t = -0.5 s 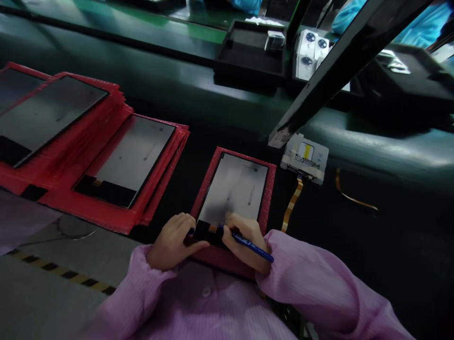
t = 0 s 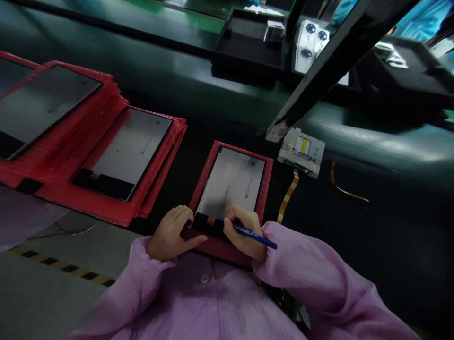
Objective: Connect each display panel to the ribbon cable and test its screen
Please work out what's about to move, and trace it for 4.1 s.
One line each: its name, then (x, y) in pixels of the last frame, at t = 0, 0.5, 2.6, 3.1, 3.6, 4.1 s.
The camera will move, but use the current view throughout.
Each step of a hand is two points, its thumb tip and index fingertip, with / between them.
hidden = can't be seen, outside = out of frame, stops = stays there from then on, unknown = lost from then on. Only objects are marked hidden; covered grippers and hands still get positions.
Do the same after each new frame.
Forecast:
blue marker pen: (250, 234) (254, 260) (176, 173) stops
long gold ribbon cable: (284, 207) (284, 207) hidden (290, 225) (277, 201) (271, 197)
left hand: (203, 233)/(190, 229) (205, 262)/(217, 246) (196, 236)/(190, 213) (192, 232)/(193, 211) (208, 226)/(209, 207) (219, 226)/(222, 211)
right hand: (225, 219)/(234, 227) (225, 255)/(234, 259) unknown

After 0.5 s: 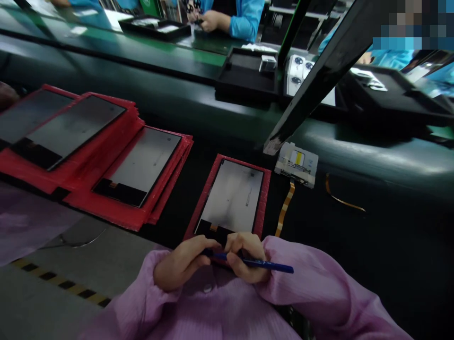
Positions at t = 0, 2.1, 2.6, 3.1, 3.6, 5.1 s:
blue marker pen: (254, 263) (183, 182) stops
long gold ribbon cable: (282, 218) hidden (288, 232) (276, 209) (270, 205) (262, 198)
left hand: (209, 261)/(220, 249) (201, 241)/(195, 218) (197, 237)/(197, 217) (211, 232)/(212, 213) (221, 233)/(224, 218) (222, 234)/(225, 216)

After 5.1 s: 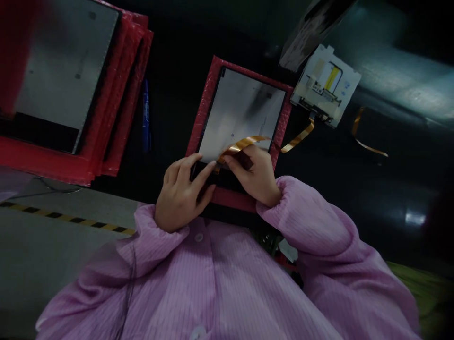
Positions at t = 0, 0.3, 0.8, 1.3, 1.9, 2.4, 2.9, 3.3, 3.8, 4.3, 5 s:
left hand: (210, 185)/(213, 165) (211, 186)/(210, 163) (207, 184)/(209, 174) (208, 185)/(211, 174) (208, 185)/(211, 175) (208, 185)/(211, 174) (208, 184)/(211, 173) (206, 183)/(208, 169) (212, 182)/(215, 168) (210, 182)/(213, 170) (207, 181)/(212, 170)
right hand: (226, 156)/(223, 152) (225, 157)/(222, 153) (221, 162)/(216, 166) (220, 163)/(215, 165) (221, 164)/(214, 163) (220, 163)/(215, 167) (222, 163)/(214, 168) (219, 166)/(210, 167) (219, 164)/(220, 158) (220, 162)/(220, 158) (219, 159)/(214, 163)

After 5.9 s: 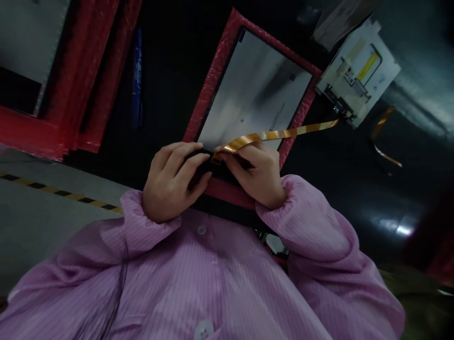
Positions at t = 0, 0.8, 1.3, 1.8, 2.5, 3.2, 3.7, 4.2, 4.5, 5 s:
silver-backed display panel: (250, 106) (250, 106) (250, 106) (250, 106) (250, 106) (250, 106) (248, 118) (289, 114) (299, 157) (307, 172)
long gold ribbon cable: (277, 134) (276, 134) (276, 137) (277, 137) (278, 137) (274, 131) (272, 135) (306, 153) (307, 167) (307, 167)
left hand: (206, 173)/(210, 156) (207, 174)/(212, 156) (208, 174)/(212, 156) (208, 175)/(211, 159) (210, 184)/(221, 162) (212, 183)/(216, 160) (202, 166)/(194, 139) (206, 171)/(221, 136) (216, 155)/(221, 132) unknown
right hand: (226, 152)/(218, 155) (224, 152)/(219, 156) (225, 156)/(217, 161) (224, 155)/(216, 160) (222, 156)/(213, 155) (228, 154)/(215, 150) (216, 179)/(237, 143) (259, 182)/(285, 143) (269, 198)/(296, 168) (227, 207)/(290, 187)

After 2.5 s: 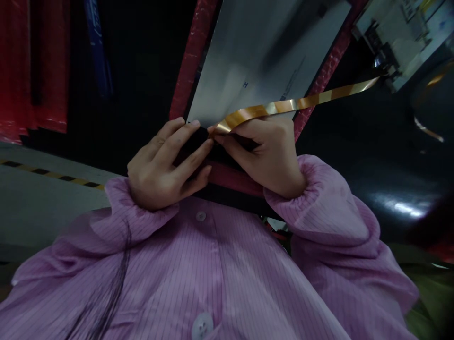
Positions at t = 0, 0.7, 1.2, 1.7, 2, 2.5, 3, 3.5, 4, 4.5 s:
silver-backed display panel: (261, 61) (261, 61) (252, 77) (304, 63) (309, 124) (317, 136) (326, 114) hidden (336, 115) (327, 130)
long gold ribbon cable: (294, 104) (290, 95) (285, 102) (329, 126) (328, 145) stops
left hand: (207, 168)/(218, 141) (210, 166)/(213, 139) (194, 147)/(182, 111) (192, 151)/(212, 96) (211, 131)/(218, 102) unknown
right hand: (220, 133)/(208, 132) (227, 130)/(211, 126) (214, 163)/(238, 116) (266, 165)/(308, 108) (279, 185)/(317, 145) (226, 196)/(314, 172) (445, 65)/(427, 35) (406, 0)/outside outside unknown

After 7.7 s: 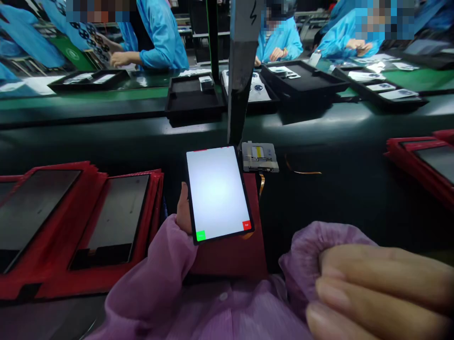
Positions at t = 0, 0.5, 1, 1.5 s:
left hand: (187, 181)/(218, 180) (181, 182)/(214, 178) (180, 182)/(201, 174) (181, 183)/(210, 178)

